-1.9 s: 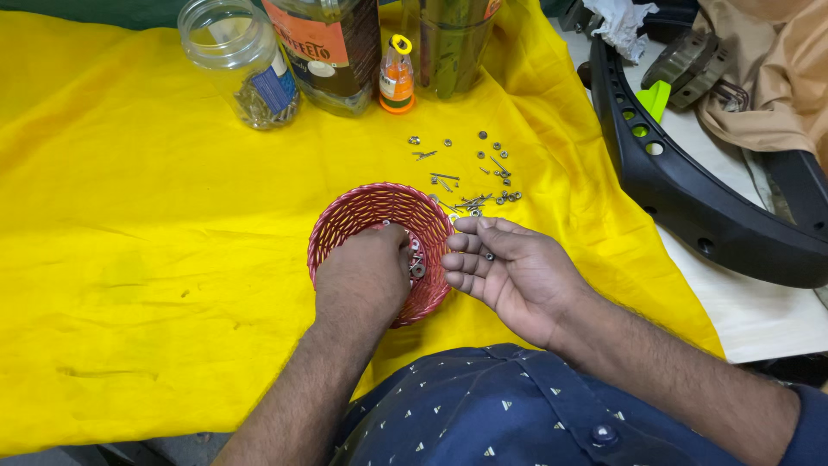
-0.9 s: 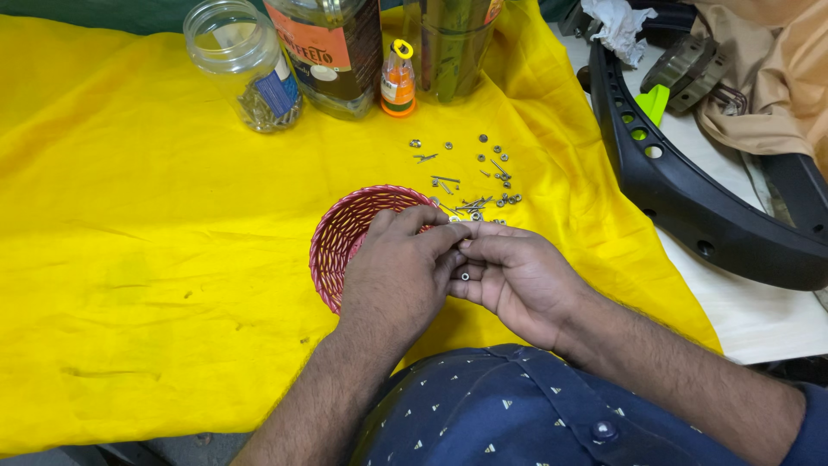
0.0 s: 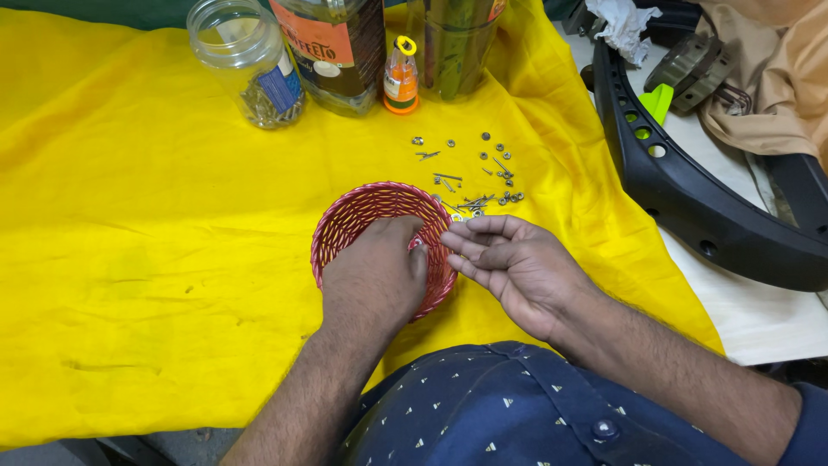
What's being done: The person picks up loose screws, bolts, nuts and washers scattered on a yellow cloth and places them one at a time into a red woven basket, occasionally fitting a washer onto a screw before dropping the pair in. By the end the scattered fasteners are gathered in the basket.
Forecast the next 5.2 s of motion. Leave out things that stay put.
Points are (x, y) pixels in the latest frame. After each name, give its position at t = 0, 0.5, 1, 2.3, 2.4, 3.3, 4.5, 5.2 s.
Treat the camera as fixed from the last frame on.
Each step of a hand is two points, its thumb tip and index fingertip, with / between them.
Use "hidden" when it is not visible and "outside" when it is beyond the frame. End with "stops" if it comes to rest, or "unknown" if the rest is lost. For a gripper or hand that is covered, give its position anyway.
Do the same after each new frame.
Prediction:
left hand: (421, 250)/(413, 225) (471, 273)/(468, 250) (453, 277)/(444, 257) (416, 272)/(406, 234) (411, 270)/(404, 231) stops
right hand: (478, 251)/(468, 226) (479, 250)/(470, 209) (460, 265)/(439, 203) (425, 174)/(412, 145) (422, 181)/(411, 152) (475, 181)/(468, 174) (489, 223)/(477, 215) (490, 208)/(481, 200)

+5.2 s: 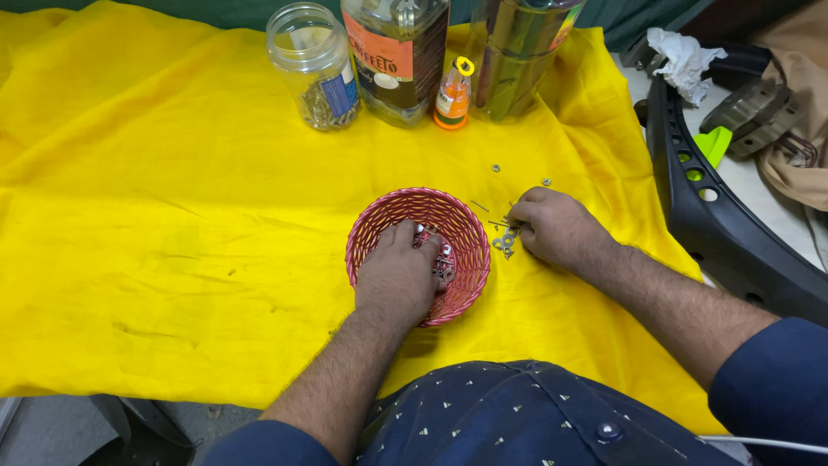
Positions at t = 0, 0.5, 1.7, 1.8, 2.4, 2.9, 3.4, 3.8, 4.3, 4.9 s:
left hand: (442, 287)/(436, 240) (446, 283)/(436, 239) (463, 232)/(454, 206) (481, 241)/(475, 209) (462, 250)/(464, 237) (458, 238)/(452, 230) (492, 269)/(503, 253) (462, 248)/(464, 238) (454, 244)/(448, 240) (472, 253)/(470, 262)
right hand: (523, 231)/(515, 223) (517, 234)/(515, 229) (503, 221)/(502, 215) (495, 229)/(497, 225) (499, 254)/(496, 246) (500, 257)/(500, 248) (506, 260)/(507, 254) (504, 256)/(501, 255) (497, 263)/(495, 252) (489, 267)/(486, 251)

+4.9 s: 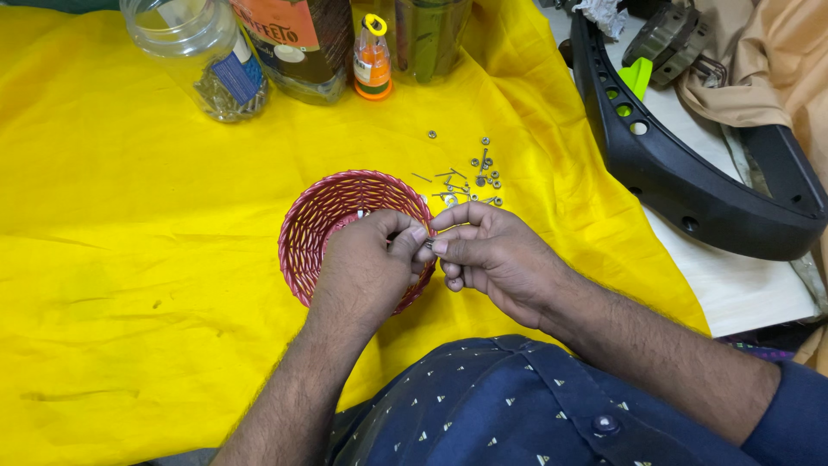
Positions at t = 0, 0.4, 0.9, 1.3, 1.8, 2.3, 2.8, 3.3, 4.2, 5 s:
thin steel bolt: hidden hidden (433, 237) (437, 229) (407, 219) hidden hidden hidden hidden hidden
left hand: (421, 231)/(420, 242) (357, 208)/(351, 210) (381, 228)/(377, 224) (440, 236)/(435, 230) (388, 201)/(391, 197) (361, 220)/(361, 217) (430, 243)/(424, 237) (369, 218)/(350, 227) (447, 251)/(445, 221) (371, 228)/(360, 226)
right hand: (441, 244)/(435, 226) (447, 238)/(442, 225) (447, 235)/(438, 231) (453, 230)/(446, 225) (456, 230)/(449, 227) (453, 234)/(440, 236) (447, 244)/(440, 237) (467, 237)/(458, 226) (460, 234)/(450, 237) (455, 248)/(448, 229)

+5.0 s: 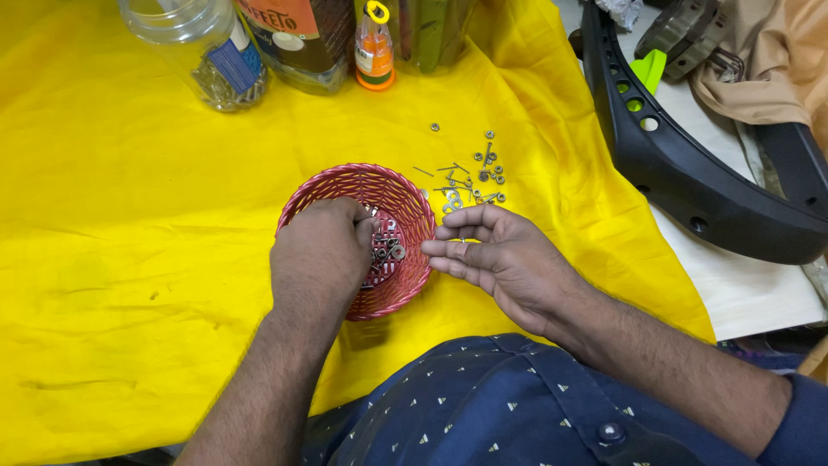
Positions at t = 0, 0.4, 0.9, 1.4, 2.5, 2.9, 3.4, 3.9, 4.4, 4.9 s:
left hand: (370, 223)/(360, 221) (371, 224)/(370, 220) (447, 238)/(443, 228) (352, 247)/(354, 234) (369, 245)/(357, 228) stops
right hand: (456, 245)/(449, 226) (458, 240)/(461, 226) (466, 226)/(467, 218) (491, 222)/(480, 187) (489, 217)/(474, 203) (499, 216)/(485, 204) (493, 213)/(485, 200) (490, 209)/(484, 200) (489, 206)/(474, 193) (493, 201)/(483, 196)

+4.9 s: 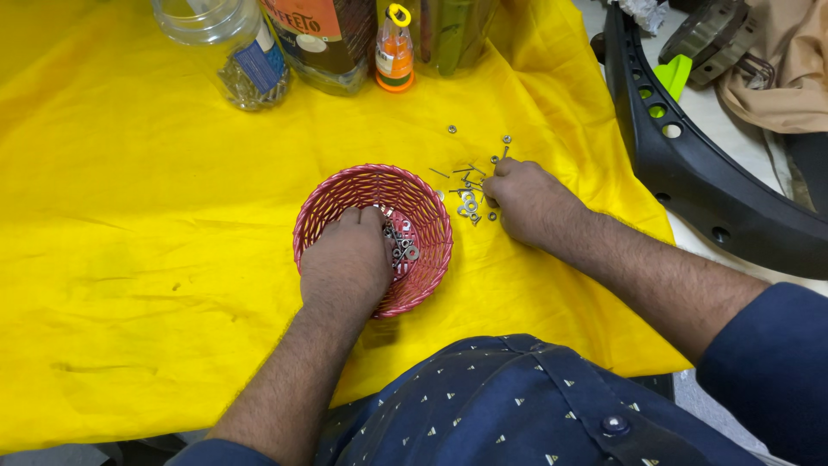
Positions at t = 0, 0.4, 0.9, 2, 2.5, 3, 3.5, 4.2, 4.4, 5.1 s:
left hand: (387, 242)/(370, 225) (387, 240)/(370, 225) (388, 241)/(370, 225) (386, 241)/(371, 226) (386, 240)/(373, 225) (385, 240)/(370, 225) (385, 239)/(370, 225) (387, 242)/(373, 225) (388, 212)/(369, 181) (461, 203)/(464, 183)
right hand: (508, 206)/(497, 201) (517, 222)/(503, 208) (519, 216)/(500, 200) (524, 212)/(506, 195) (520, 206)/(504, 185) (523, 207)/(511, 186) (524, 198)/(510, 179) (523, 189)/(523, 181) (517, 175)/(519, 163) (489, 186)/(489, 174)

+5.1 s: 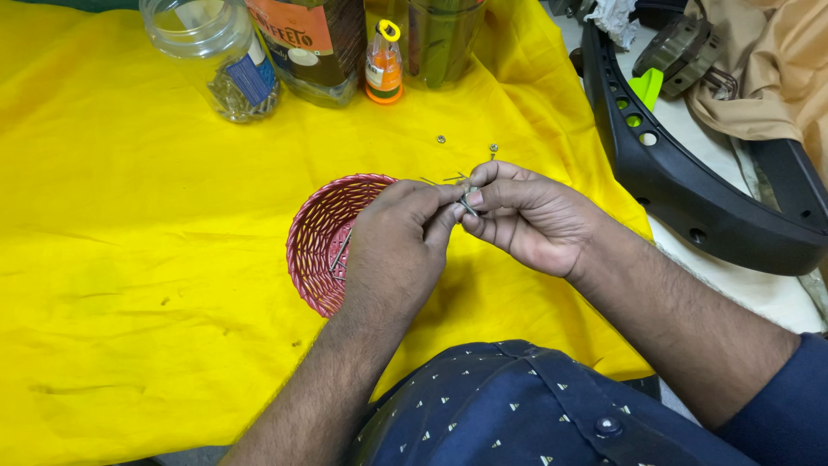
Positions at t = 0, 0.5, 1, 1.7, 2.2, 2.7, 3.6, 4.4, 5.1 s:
silver screw: (467, 205) (472, 204) (448, 212) hidden hidden hidden hidden hidden hidden
steel hex nut: hidden (480, 220) (475, 228) (469, 240) (486, 241) (475, 252) hidden (472, 250) (480, 262)
left hand: (455, 210)/(458, 191) (460, 224)/(446, 211) (443, 224)/(428, 219) (367, 255)/(359, 260) (452, 229)/(439, 220) (415, 221)/(410, 219) (425, 225)/(415, 221) (385, 232)/(384, 228) (382, 256)/(371, 250)
right hand: (481, 194)/(480, 182) (481, 205)/(470, 194) (466, 197)/(454, 200) (467, 218)/(451, 211) (468, 193)/(459, 230) (461, 203)/(436, 225) (473, 193)/(465, 220) (467, 227)/(452, 214) (458, 219)/(443, 236)

